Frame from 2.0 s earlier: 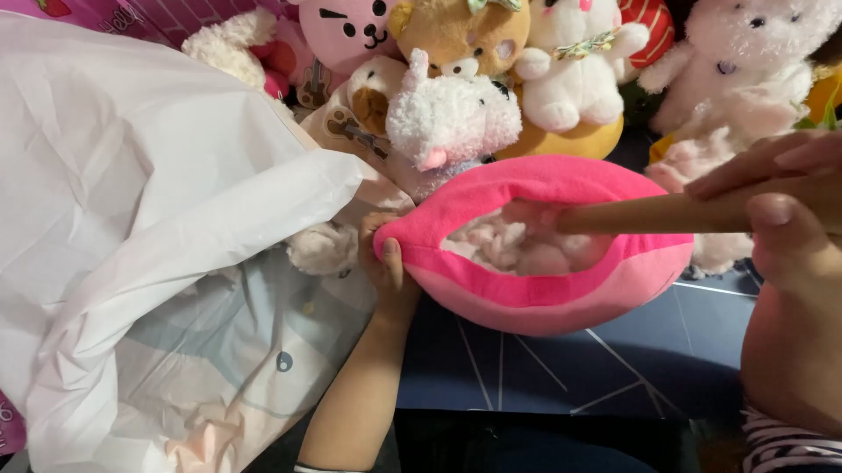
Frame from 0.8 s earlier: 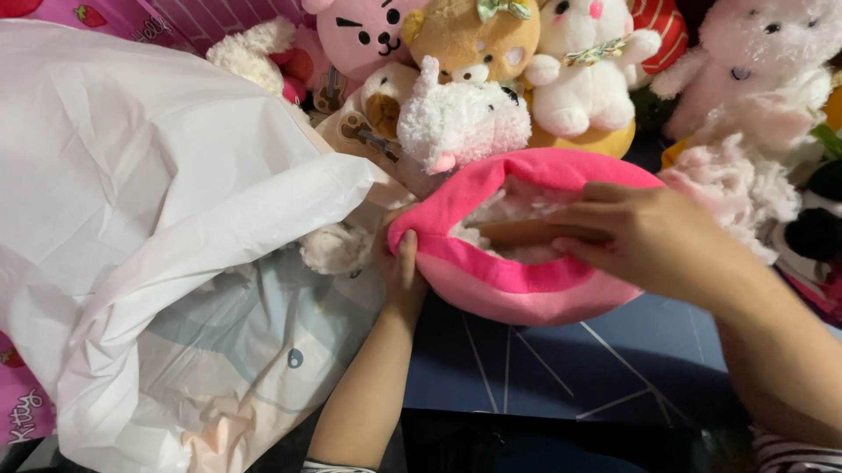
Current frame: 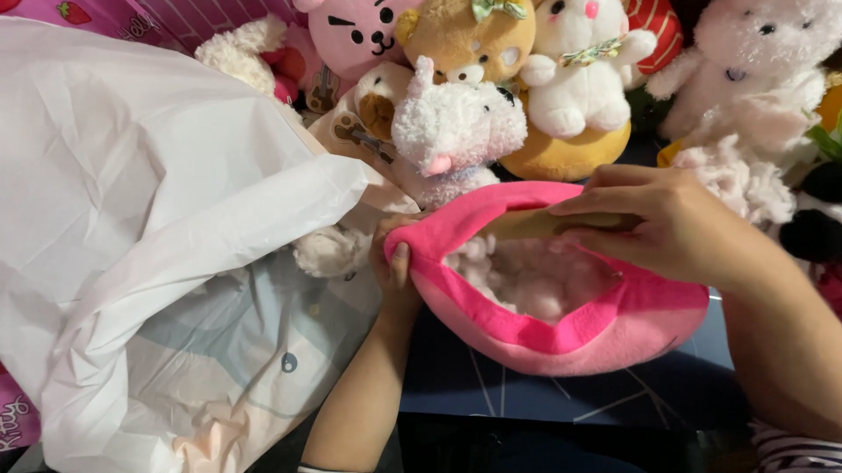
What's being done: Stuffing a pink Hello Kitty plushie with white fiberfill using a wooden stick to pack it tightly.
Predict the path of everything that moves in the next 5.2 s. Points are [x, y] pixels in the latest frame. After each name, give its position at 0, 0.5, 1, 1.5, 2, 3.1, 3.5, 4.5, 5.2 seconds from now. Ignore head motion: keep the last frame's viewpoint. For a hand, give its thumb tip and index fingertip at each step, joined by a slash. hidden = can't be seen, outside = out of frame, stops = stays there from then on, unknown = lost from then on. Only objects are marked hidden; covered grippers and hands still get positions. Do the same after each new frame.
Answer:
pink Hello Kitty plushie: [550, 276] [549, 266] [544, 266] [536, 251] [545, 259] [535, 257] [540, 257] [542, 249] [524, 218]
brown stuffing stick: [553, 223] [600, 215] [526, 235] [535, 231] [516, 235] [622, 207] [741, 182] [695, 170] [619, 260]
left hand: [408, 245]/[419, 230] [408, 246]/[415, 234] [428, 247]/[422, 224] [411, 244]/[407, 214] [434, 247]/[419, 223] [402, 237]/[391, 233] [409, 244]/[396, 233] [412, 224]/[404, 212] [427, 227]/[402, 194]
right hand: [574, 239]/[550, 211] [643, 227]/[624, 195] [550, 252]/[534, 227] [575, 241]/[556, 213] [545, 247]/[527, 220] [604, 227]/[616, 159] [738, 170]/[790, 140] [659, 156]/[733, 109] [598, 260]/[619, 247]

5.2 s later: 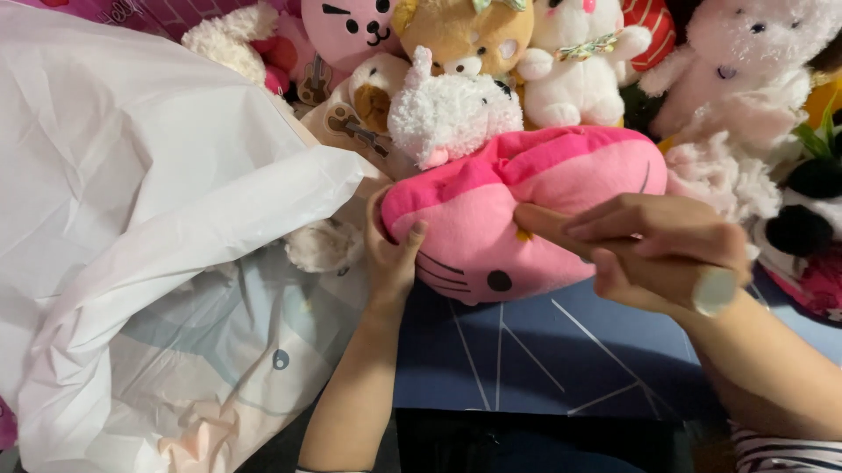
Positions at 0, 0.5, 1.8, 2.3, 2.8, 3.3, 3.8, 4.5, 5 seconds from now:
pink Hello Kitty plushie: [520, 213] [526, 212] [572, 246] [566, 266] [561, 254] [555, 242] [560, 240] [571, 240] [561, 244]
brown stuffing stick: [618, 254] [644, 233] hidden [706, 138] [680, 198] [632, 222] [644, 160] [726, 159] [656, 163]
left hand: [424, 221]/[397, 189] [433, 225]/[404, 194] [461, 273]/[438, 212] [469, 271]/[442, 200] [474, 284]/[443, 245] [475, 281]/[436, 247] [487, 290]/[455, 211] [483, 281]/[460, 202] [483, 277]/[469, 211]
right hand: [597, 253]/[618, 240] [610, 229]/[641, 240] unknown

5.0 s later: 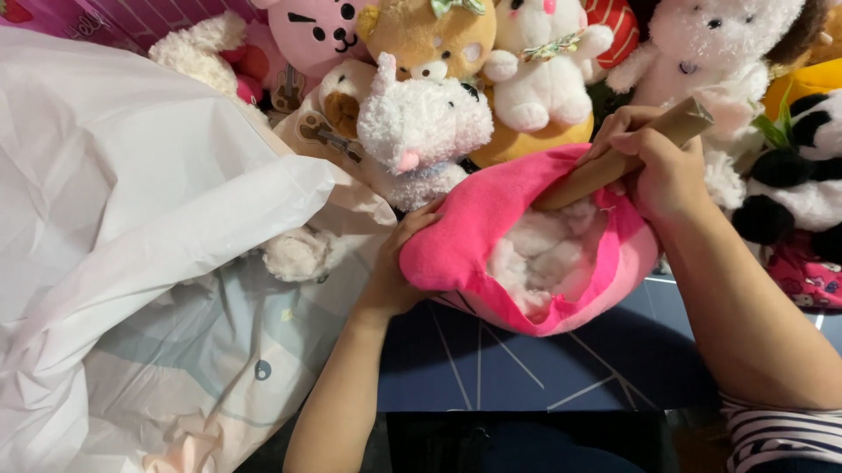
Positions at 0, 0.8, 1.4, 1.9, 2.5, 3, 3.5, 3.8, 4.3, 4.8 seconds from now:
brown stuffing stick: [618, 159] [623, 254] [579, 242] [629, 241] [665, 138] [648, 229] [594, 263] [636, 270] [649, 253] [698, 221]
left hand: [459, 278]/[441, 213] [453, 279]/[433, 207] [448, 280]/[428, 203] [450, 272]/[426, 222] [450, 264]/[424, 227] [432, 279]/[414, 203] [434, 278]/[416, 205] [435, 275]/[415, 204] [429, 274]/[412, 208] [420, 271]/[401, 216]
right hand: [620, 149]/[606, 156] [593, 248]/[600, 258] [568, 240]/[553, 239] [592, 225]/[613, 232] [667, 99]/[675, 114] [631, 216]/[621, 217] [602, 267]/[598, 253] [673, 288]/[653, 263] [710, 263]/[686, 251] [739, 212]/[721, 222]

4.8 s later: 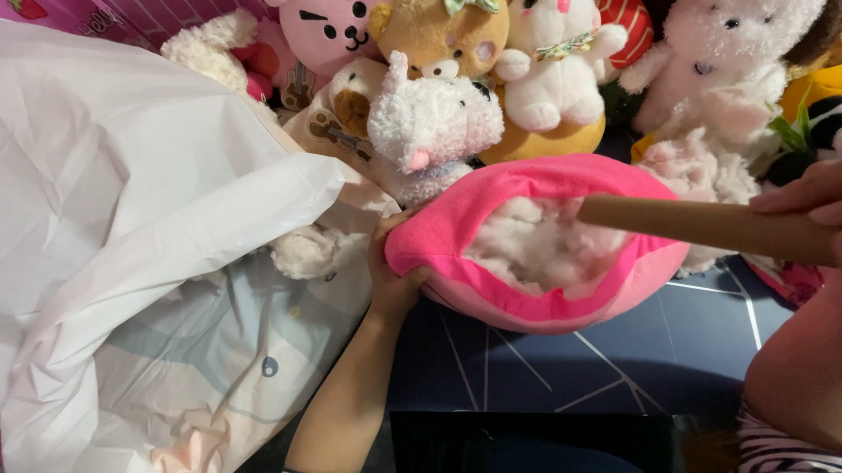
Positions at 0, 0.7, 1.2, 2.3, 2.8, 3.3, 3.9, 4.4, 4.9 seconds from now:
pink Hello Kitty plushie: [542, 243] [541, 243] [536, 239] [533, 243] [547, 227] [546, 234] [555, 259] [538, 247] [545, 254]
brown stuffing stick: [717, 225] [695, 226] [586, 324] [645, 270] [697, 212] [686, 240] [698, 246] [741, 251] [568, 276]
left hand: [434, 271]/[415, 216] [431, 259]/[413, 219] [428, 240]/[414, 212] [420, 237]/[406, 208] [445, 264]/[419, 218] [433, 261]/[417, 213] [445, 278]/[426, 232] [410, 268]/[405, 233] [422, 275]/[419, 226]
right hand: [761, 216]/[742, 226] [704, 203]/[696, 202] [537, 336]/[558, 323] [637, 278]/[614, 265] [793, 180]/[759, 183] [740, 244]/[708, 227] [730, 245]/[707, 238] [699, 241]/[701, 239] [540, 299]/[541, 277]

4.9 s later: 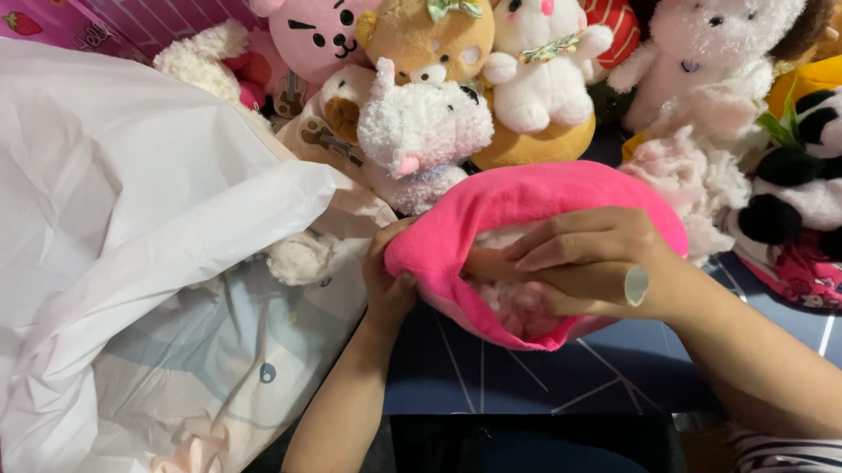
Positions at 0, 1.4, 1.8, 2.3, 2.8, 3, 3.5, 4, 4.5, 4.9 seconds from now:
pink Hello Kitty plushie: [537, 252] [531, 250] [533, 242] [536, 244] [536, 245] [536, 245] [529, 240] [528, 239] [530, 236] [518, 215]
brown stuffing stick: [555, 273] [651, 228] [533, 260] [735, 238] [747, 227] [743, 260] [709, 239] [612, 287] [686, 263] [616, 225]
left hand: [414, 276]/[412, 227] [417, 274]/[394, 209] [435, 271]/[412, 218] [414, 255]/[418, 242] [404, 262]/[411, 243] [407, 261]/[413, 241] [402, 254]/[410, 237] [404, 254]/[414, 238] [409, 254]/[415, 227] [404, 248]/[385, 206]
right hand: [529, 298]/[529, 275] [680, 227]/[656, 205] [533, 291]/[517, 262] [750, 237]/[746, 238] [733, 223]/[740, 208] [724, 256]/[721, 241] [676, 233]/[690, 228] [571, 300]/[579, 287] [729, 277]/[713, 258] [600, 232]/[611, 228]

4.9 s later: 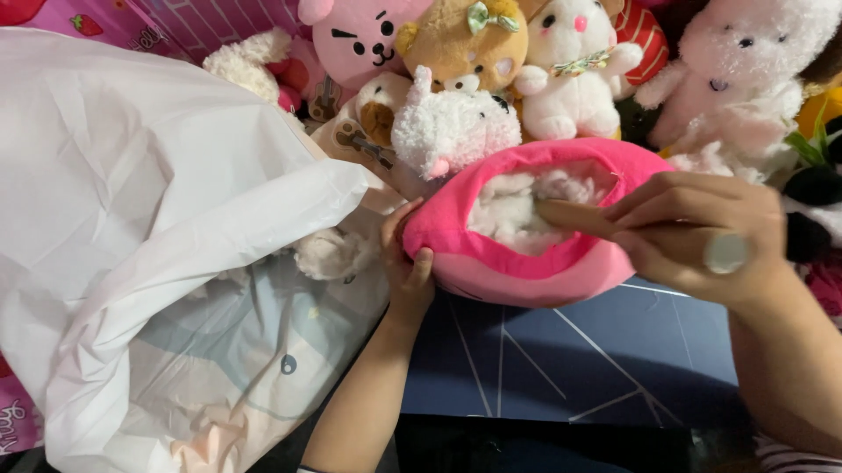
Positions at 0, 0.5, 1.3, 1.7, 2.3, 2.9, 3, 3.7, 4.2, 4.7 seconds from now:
pink Hello Kitty plushie: [539, 222] [549, 228] [547, 238] [541, 240] [540, 242] [544, 247] [544, 248] [553, 283] [570, 284] [555, 288]
brown stuffing stick: [638, 231] [753, 181] [700, 204] [625, 209] [607, 226] [536, 253] [524, 253] [654, 152] [641, 171] [635, 223]
left hand: [427, 249]/[410, 208] [434, 261]/[417, 203] [429, 254]/[427, 226] [433, 256]/[431, 231] [423, 249]/[421, 209] [437, 263]/[424, 212] [442, 263]/[424, 216] [425, 234]/[420, 203] [500, 343]/[474, 272] [598, 294]/[579, 207]
right hand: [623, 238]/[633, 234] [810, 149]/[764, 159] [696, 190]/[722, 178] [600, 223]/[596, 209] [681, 232]/[659, 202] [549, 273]/[532, 249] [533, 275]/[519, 254] [721, 182]/[714, 146] [677, 218]/[673, 207] [620, 310]/[642, 296]

